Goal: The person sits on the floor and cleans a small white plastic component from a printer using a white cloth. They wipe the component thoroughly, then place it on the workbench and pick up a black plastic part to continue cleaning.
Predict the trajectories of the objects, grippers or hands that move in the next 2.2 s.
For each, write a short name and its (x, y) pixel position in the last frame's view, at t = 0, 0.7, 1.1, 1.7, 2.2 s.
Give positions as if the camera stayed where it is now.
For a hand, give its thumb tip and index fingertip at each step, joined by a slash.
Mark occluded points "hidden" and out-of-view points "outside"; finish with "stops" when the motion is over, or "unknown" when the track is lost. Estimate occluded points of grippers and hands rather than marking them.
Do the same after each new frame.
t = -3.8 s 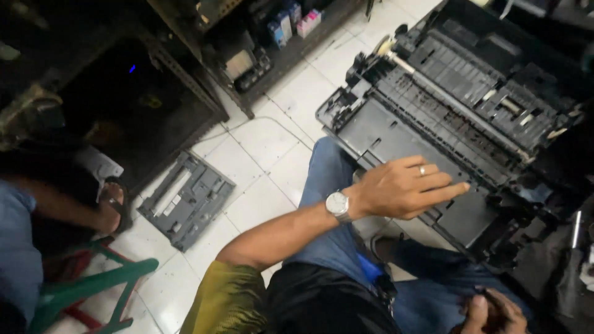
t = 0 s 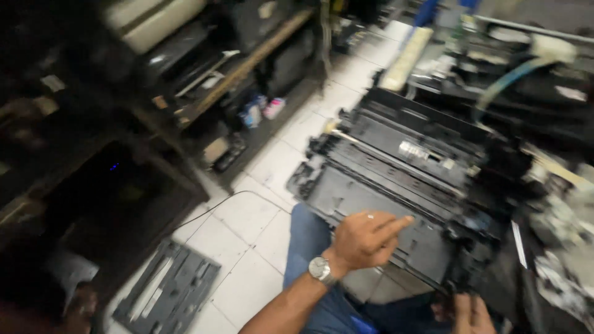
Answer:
small black plastic part: (455, 295) (496, 319) outside outside outside
left hand: (394, 231)/(411, 219) (409, 227)/(420, 217) (406, 226)/(415, 216) (406, 226)/(415, 218) (410, 228)/(417, 219)
right hand: (461, 291)/(448, 293) (474, 306)/(482, 331) outside outside outside

